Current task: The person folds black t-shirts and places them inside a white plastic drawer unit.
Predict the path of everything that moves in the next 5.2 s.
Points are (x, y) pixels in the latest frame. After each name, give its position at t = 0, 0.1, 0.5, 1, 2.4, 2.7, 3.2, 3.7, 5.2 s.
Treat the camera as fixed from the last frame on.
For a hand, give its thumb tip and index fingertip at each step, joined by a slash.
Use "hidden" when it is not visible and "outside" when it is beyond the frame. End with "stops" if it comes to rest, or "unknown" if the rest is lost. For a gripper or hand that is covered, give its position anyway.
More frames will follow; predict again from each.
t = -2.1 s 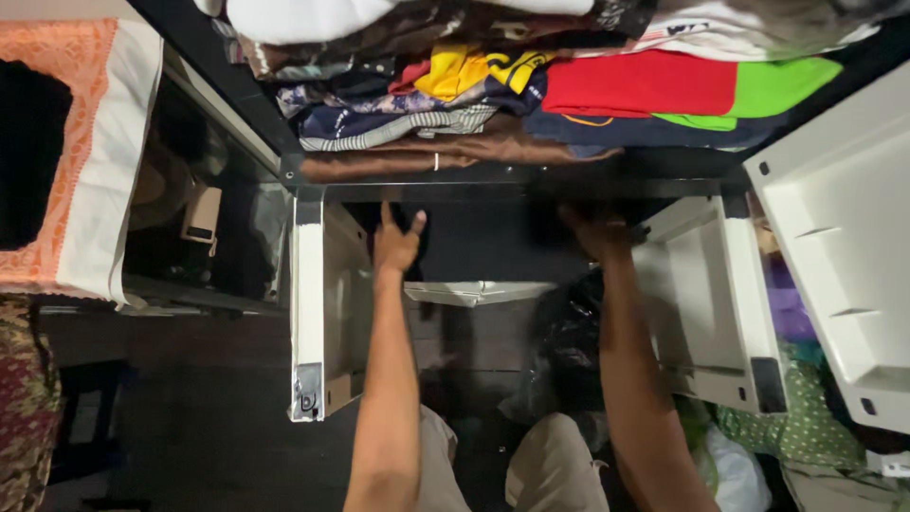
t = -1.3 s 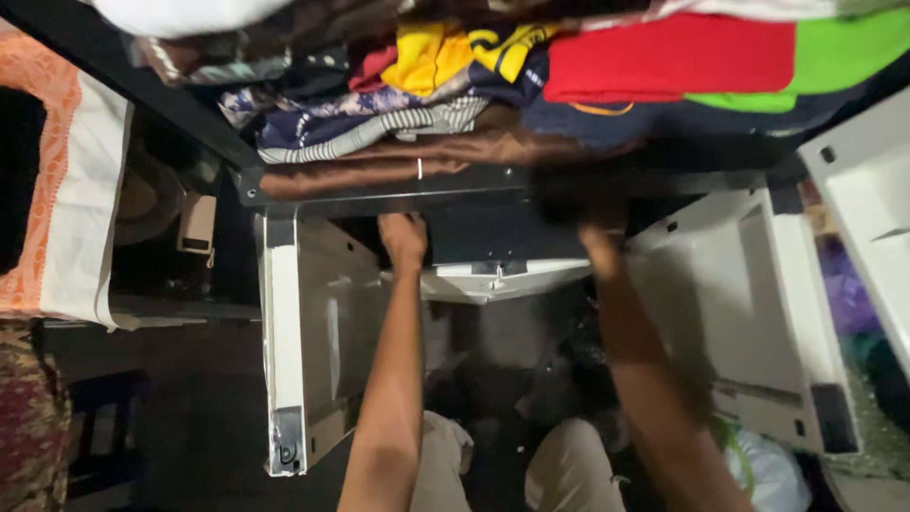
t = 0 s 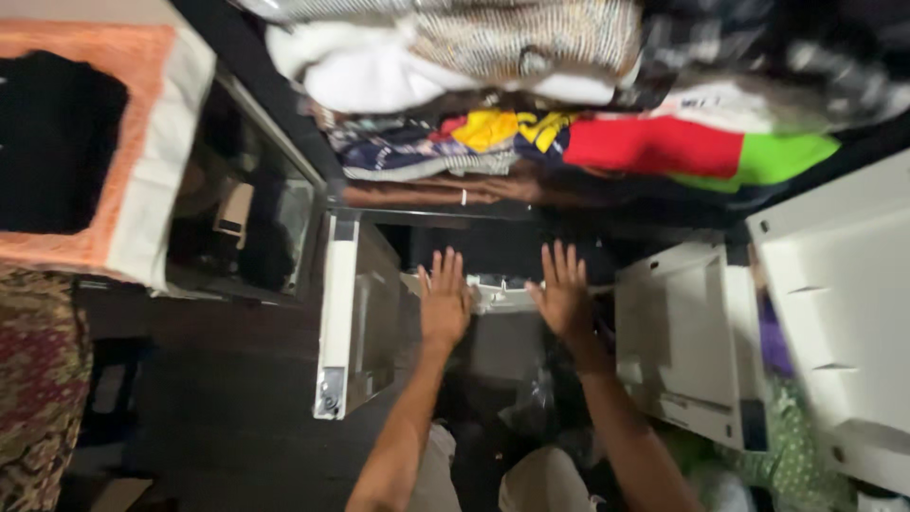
left hand: (469, 287)/(457, 253) (479, 312)/(464, 277) (479, 476)/(450, 434) outside outside outside outside outside outside
right hand: (527, 287)/(547, 249) (525, 309)/(547, 270) (521, 461)/(540, 405) outside outside outside outside/(17, 504) outside outside

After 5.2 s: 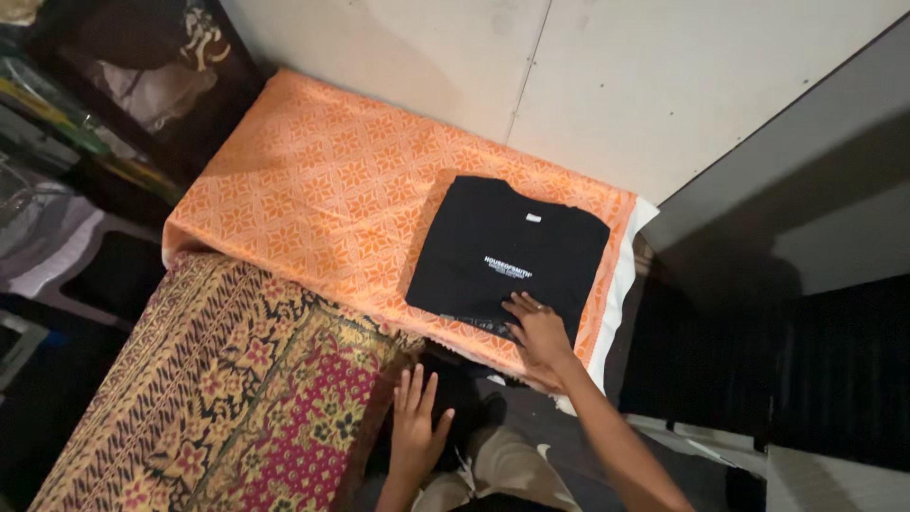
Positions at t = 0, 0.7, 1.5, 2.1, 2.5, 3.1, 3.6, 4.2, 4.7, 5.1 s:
folded black t-shirt with white HOUSEOFSMITH logo: (509, 263) (506, 241) (500, 226) (499, 214) stops
left hand: (450, 411)/(432, 375) (394, 273)/(433, 259) (414, 239)/(430, 235) (482, 228)/(479, 201) (502, 226)/(511, 200) (492, 245)/(504, 215) (495, 208)/(503, 180) (483, 231)/(489, 203) (452, 269)/(459, 244) (427, 255)/(415, 238)
right hand: (508, 325)/(505, 302) (517, 280)/(513, 264) (587, 296)/(562, 277) (490, 234)/(497, 201) (494, 238)/(497, 208) (498, 240)/(509, 209) (513, 213)/(525, 189) (490, 239)/(497, 210) (490, 294)/(497, 266) (551, 290)/(575, 290)

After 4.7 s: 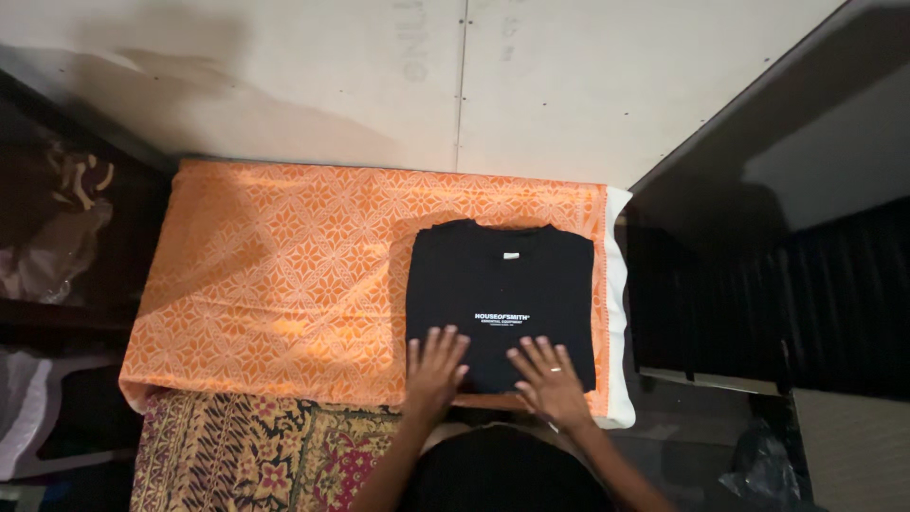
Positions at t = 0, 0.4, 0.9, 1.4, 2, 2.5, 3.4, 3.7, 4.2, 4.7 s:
folded black t-shirt with white HOUSEOFSMITH logo: (500, 309) (505, 304) (513, 308) (521, 314) (504, 319) (509, 322) (505, 303) stops
left hand: (468, 368)/(468, 338) (437, 359)/(417, 341) (476, 349)/(452, 325) (484, 309)/(469, 291) (425, 316)/(411, 290) (480, 331)/(474, 298) (545, 330)/(537, 312) (576, 382)/(581, 364) (536, 357)/(536, 336) (518, 420)/(528, 408)
right hand: (517, 383)/(515, 349) (578, 353)/(601, 339) (576, 350)/(581, 341) (582, 322)/(579, 312) (565, 321)/(599, 301) (526, 322)/(529, 285) (636, 333)/(617, 341) (640, 307)/(582, 310) (585, 315)/(588, 295) (576, 291)/(579, 280)

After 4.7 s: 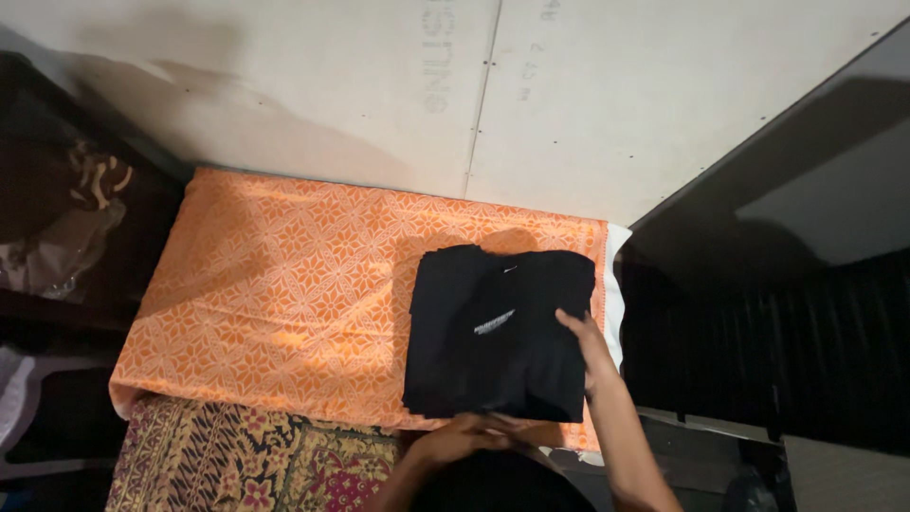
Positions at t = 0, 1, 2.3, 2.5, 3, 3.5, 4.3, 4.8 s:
folded black t-shirt with white HOUSEOFSMITH logo: (498, 327) (506, 343) (580, 407) (611, 443) outside outside outside outside
left hand: (502, 439)/(512, 429) (440, 323)/(445, 328) (484, 344)/(501, 348) (520, 368)/(538, 384) (643, 490)/(657, 494) outside outside outside
right hand: (561, 313)/(563, 304) (572, 356)/(579, 334) (711, 453)/(684, 430) (751, 511)/(719, 482) outside outside outside outside

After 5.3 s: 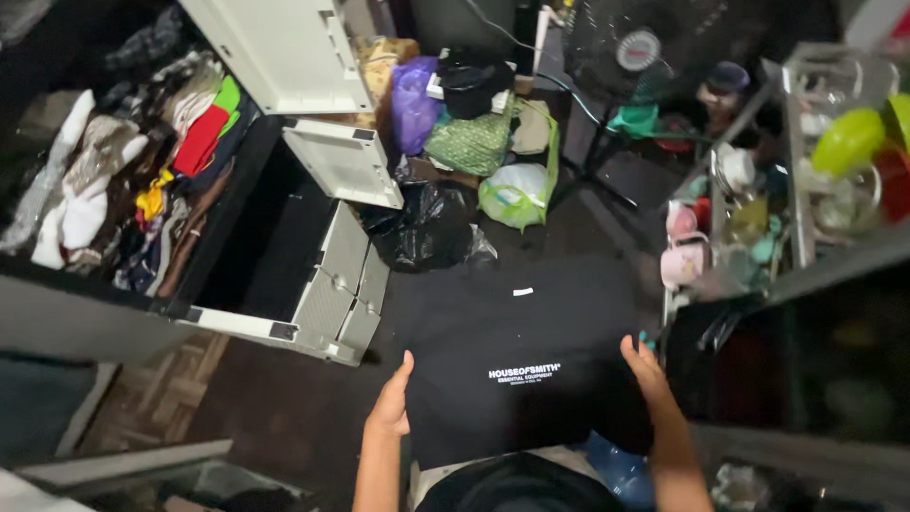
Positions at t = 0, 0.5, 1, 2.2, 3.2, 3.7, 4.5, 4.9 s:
folded black t-shirt with white HOUSEOFSMITH logo: (523, 363) (545, 251) (490, 180) (394, 157) (319, 162) (316, 165) (347, 167) (347, 167)
left hand: (407, 354)/(441, 354) (449, 264)/(479, 261) (414, 197)/(429, 194) (336, 153)/(336, 166) (295, 137)/(290, 150) (282, 145)/(267, 154) (429, 158)/(400, 160) (434, 153)/(401, 157)
right hand: (626, 337)/(611, 340) (632, 188)/(611, 194) (541, 101)/(528, 114) (410, 97)/(405, 96) (308, 133)/(307, 131) (288, 107)/(275, 95) (435, 135)/(416, 116) (436, 98)/(413, 75)

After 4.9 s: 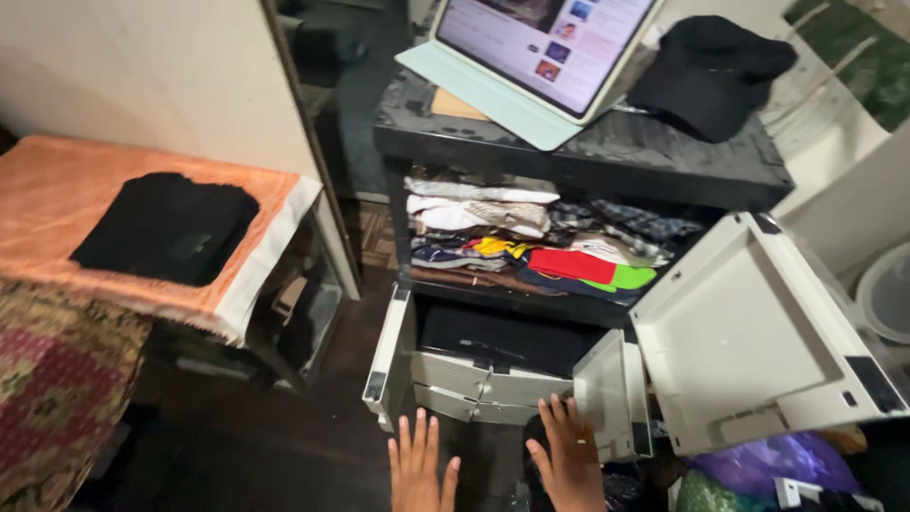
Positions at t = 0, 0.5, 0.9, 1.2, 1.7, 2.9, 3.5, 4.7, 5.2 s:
left hand: (455, 462)/(430, 422) (375, 496)/(335, 469) outside/(273, 502) outside outside outside outside (38, 283)/(37, 260) (101, 249)/(97, 230)
right hand: (531, 445)/(545, 405) (477, 449)/(484, 403) (396, 477)/(404, 427) outside/(323, 464) outside/(234, 499) (104, 417)/(104, 377) (76, 369)/(83, 336) (72, 286)/(100, 261) (145, 261)/(170, 241)

